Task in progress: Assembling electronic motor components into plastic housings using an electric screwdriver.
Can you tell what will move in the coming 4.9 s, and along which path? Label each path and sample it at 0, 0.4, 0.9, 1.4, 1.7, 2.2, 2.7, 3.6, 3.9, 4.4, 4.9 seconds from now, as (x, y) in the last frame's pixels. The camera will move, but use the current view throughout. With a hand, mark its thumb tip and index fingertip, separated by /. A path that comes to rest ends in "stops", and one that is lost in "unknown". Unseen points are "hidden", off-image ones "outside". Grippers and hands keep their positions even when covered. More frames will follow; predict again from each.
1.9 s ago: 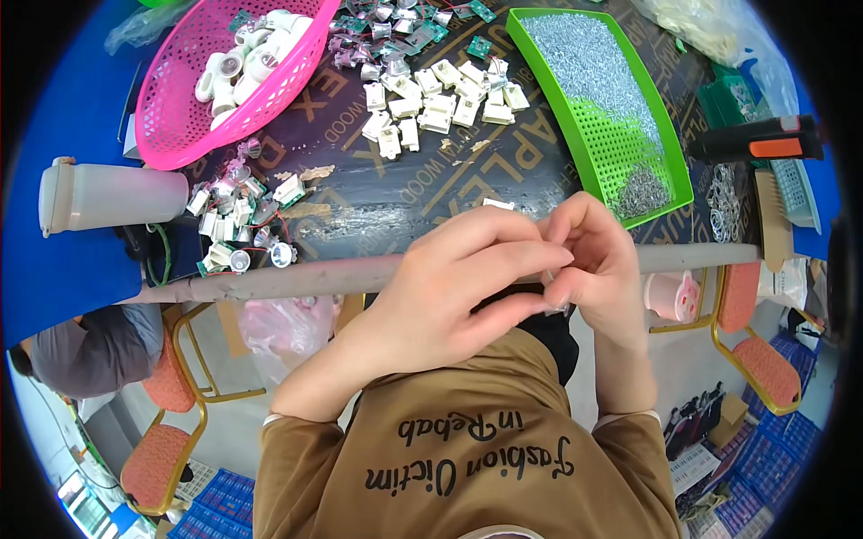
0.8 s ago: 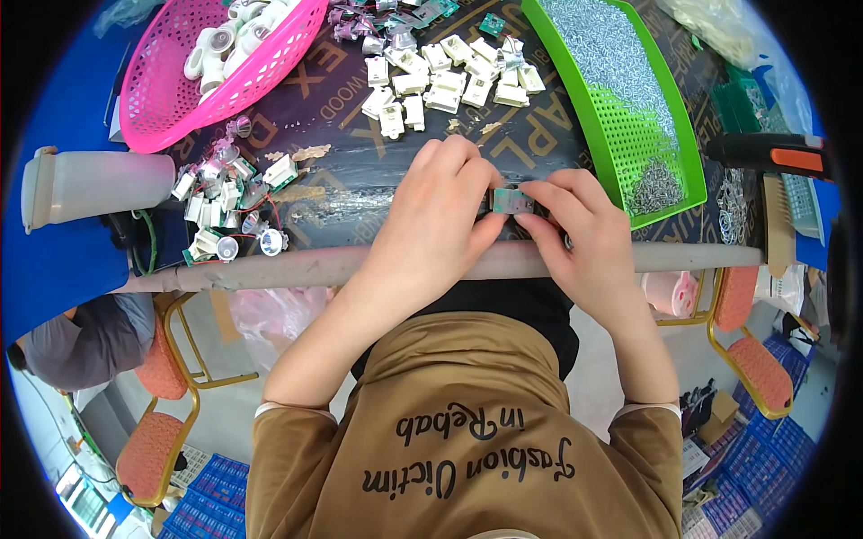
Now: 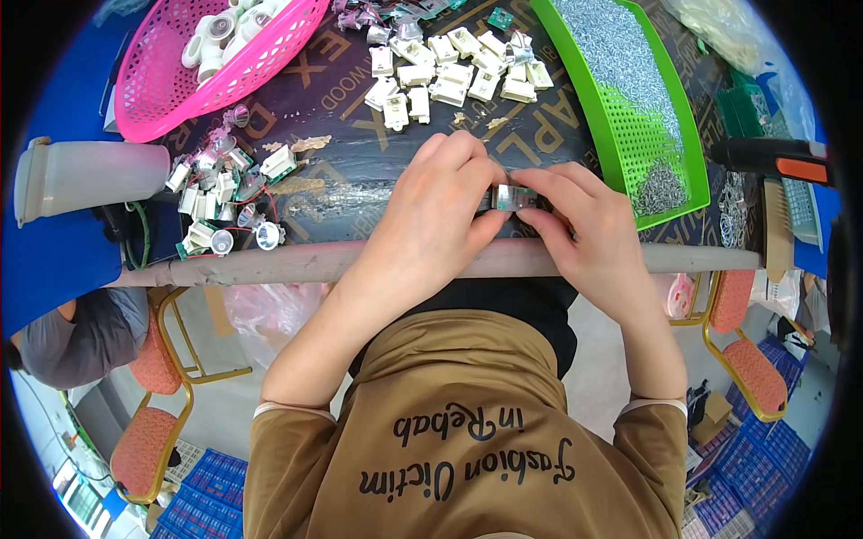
black and orange electric screwdriver: (774, 159) (774, 159) (774, 159) (775, 147) (790, 150) (773, 85) (750, 68) (737, 72) (751, 84) (726, 176) (687, 153)
right hand: (531, 212)/(524, 189) (520, 213)/(514, 191) (552, 208)/(548, 175) (755, 159)/(767, 120) (764, 144)/(781, 109) unknown

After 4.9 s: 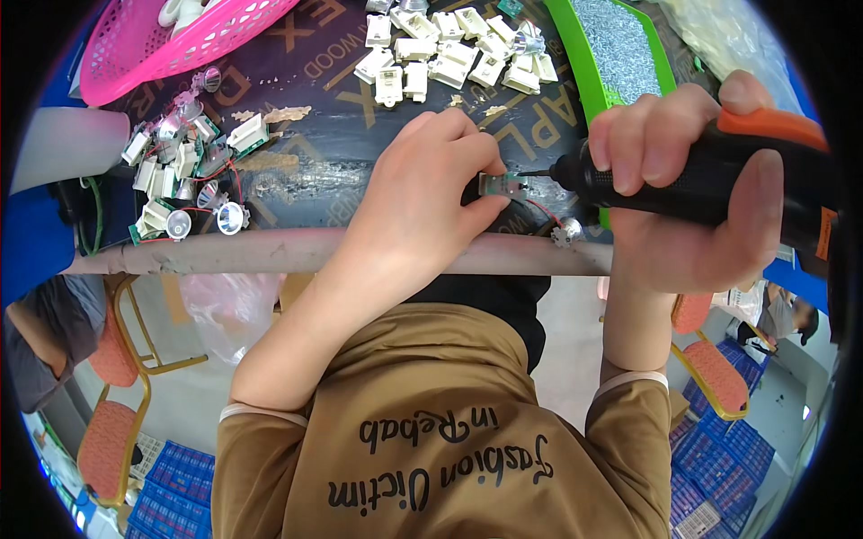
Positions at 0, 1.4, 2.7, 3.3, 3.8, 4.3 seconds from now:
black and orange electric screwdriver: (708, 172) (770, 138) (752, 94) (713, 213) (702, 211) (696, 208)
right hand: (799, 196)/(729, 57) (827, 231)/(778, 98) (799, 147)/(783, 87) unknown

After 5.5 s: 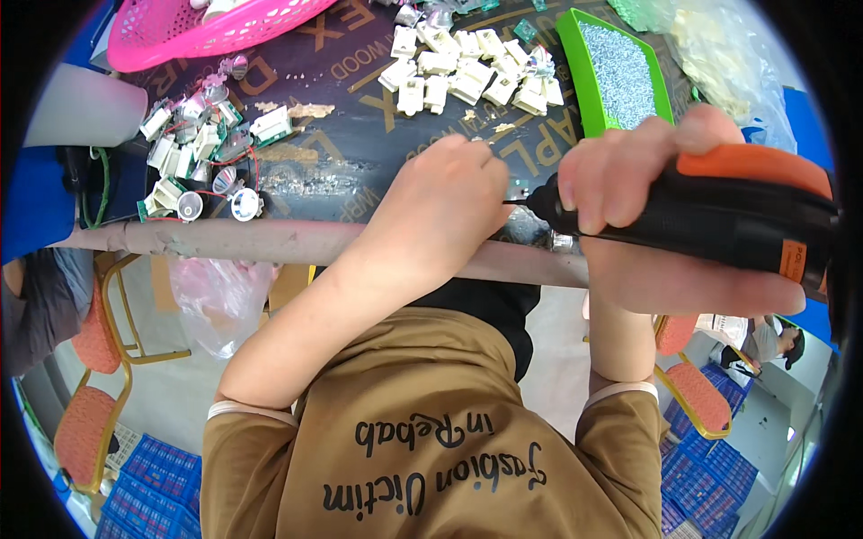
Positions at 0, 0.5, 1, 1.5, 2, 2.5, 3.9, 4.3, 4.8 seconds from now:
black and orange electric screwdriver: (694, 212) (749, 198) (745, 227) stops
green circuit board with wired reflector: (516, 193) (413, 168) hidden hidden hidden hidden hidden hidden hidden
green circuit board with wired reflector: hidden hidden hidden hidden hidden hidden (532, 225) (514, 169) (574, 207)
white plastic housing: hidden hidden hidden hidden (460, 176) (460, 176) (460, 176) (443, 161) (493, 217)
bunch of white plastic housings: (433, 80) (433, 80) (433, 80) (436, 64) (486, 145) (452, 126) stops
bunch of green circuit boards with reflectors: outside outside outside outside outside outside (451, 74) stops
left hand: (498, 209)/(489, 190) (401, 186)/(376, 153) (185, 123)/(151, 107) (276, 123)/(254, 65) (375, 68)/(394, 37) (443, 4)/outside (494, 204)/(527, 162) (424, 177)/(460, 140) (465, 220)/(486, 200)
right hand: (765, 380)/(711, 126) (781, 213)/(768, 174) (635, 177)/(655, 160) (396, 145)/(381, 84) (492, 224)/(484, 187) (500, 213)/(504, 190) (540, 241)/(524, 208) (517, 191)/(512, 165) (568, 224)/(570, 183)

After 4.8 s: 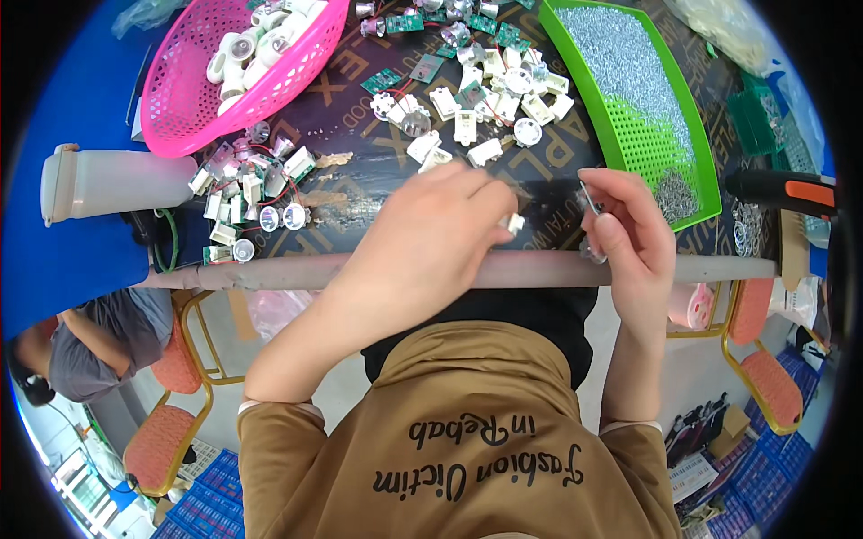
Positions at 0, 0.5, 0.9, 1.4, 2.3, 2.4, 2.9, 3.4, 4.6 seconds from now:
black and orange electric screwdriver: (785, 190) (785, 190) (785, 190) (785, 190) (785, 190) (785, 190) (785, 190) (792, 186) (759, 91)
green circuit board with wired reflector: (589, 201) (552, 224) (507, 216) (504, 214) (504, 215) (505, 216) (504, 213) (502, 215) (486, 215)
white plastic housing: (512, 224) (492, 232) (498, 218) hidden hidden hidden hidden hidden hidden
left hand: (487, 231)/(503, 209) (482, 247)/(484, 209) (489, 228)/(488, 203) (489, 228)/(485, 200) (492, 233)/(493, 196) (491, 235)/(493, 196) (495, 230)/(493, 199) (496, 231)/(487, 205) (480, 231)/(477, 205)
right hand: (587, 220)/(579, 177) (559, 234)/(550, 207) (525, 228)/(519, 200) (523, 223)/(517, 201) (529, 230)/(515, 206) (527, 231)/(516, 207) (553, 224)/(547, 177) (774, 189)/(789, 148) unknown

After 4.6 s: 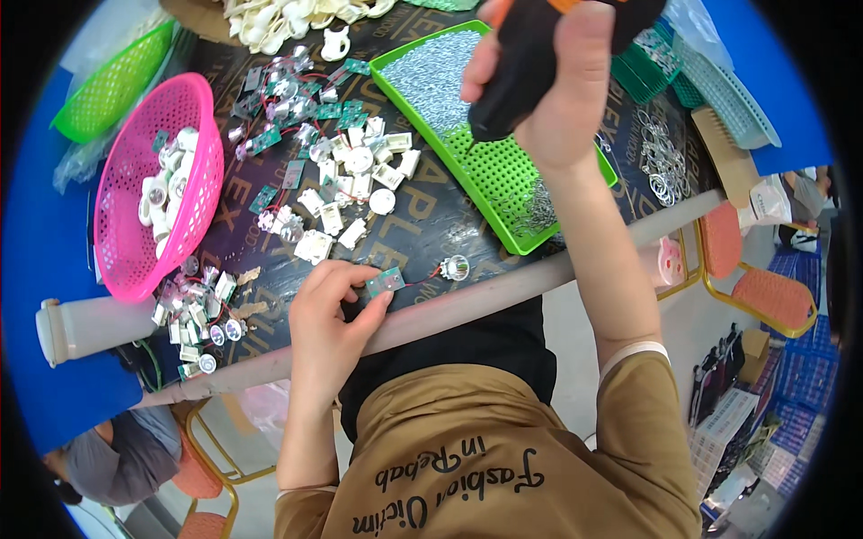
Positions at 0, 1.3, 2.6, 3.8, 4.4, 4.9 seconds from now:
black and orange electric screwdriver: (546, 47) (500, 220) (382, 257) (413, 241) (374, 255) (577, 142)
left hand: (385, 298)/(373, 277) (396, 287)/(385, 267) stops
right hand: (622, 25)/outside (777, 158)/(388, 71) (673, 376)/(313, 191) (713, 345)/(351, 181) (654, 353)/(311, 196) (784, 190)/(552, 21)

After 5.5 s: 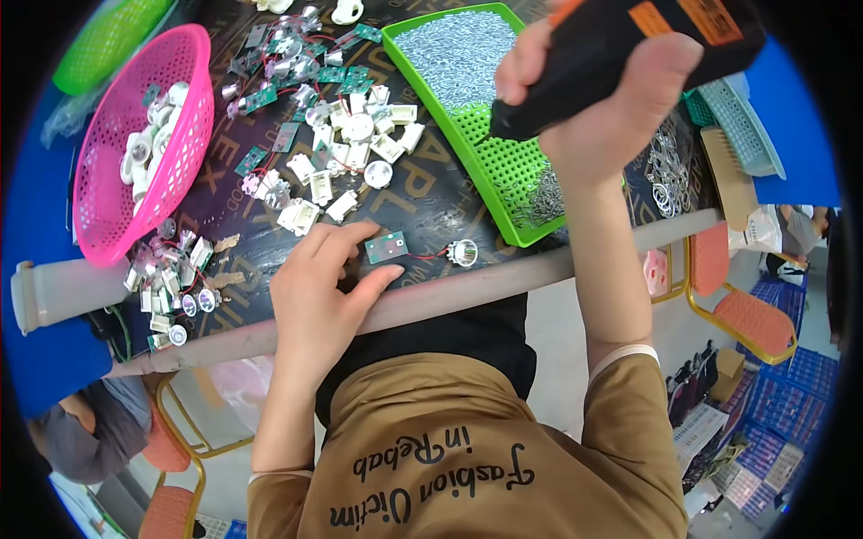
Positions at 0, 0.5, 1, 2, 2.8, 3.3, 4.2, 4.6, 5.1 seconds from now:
black and orange electric screwdriver: (620, 57) (591, 56) (607, 55) (524, 270) (420, 290) (407, 289) (387, 305) (602, 221) (709, 107)
green circuit board with wired reflector: (387, 247) (387, 247) (387, 247) hidden (406, 257) (407, 256) (406, 251) (405, 249) (180, 286)
right hand: (733, 116)/(670, 4) (655, 22)/(518, 7) (695, 36)/outside (690, 511)/(545, 240) outside/(316, 213) outside/(304, 218) outside/(301, 270) (786, 415)/(662, 127) (722, 87)/(713, 70)

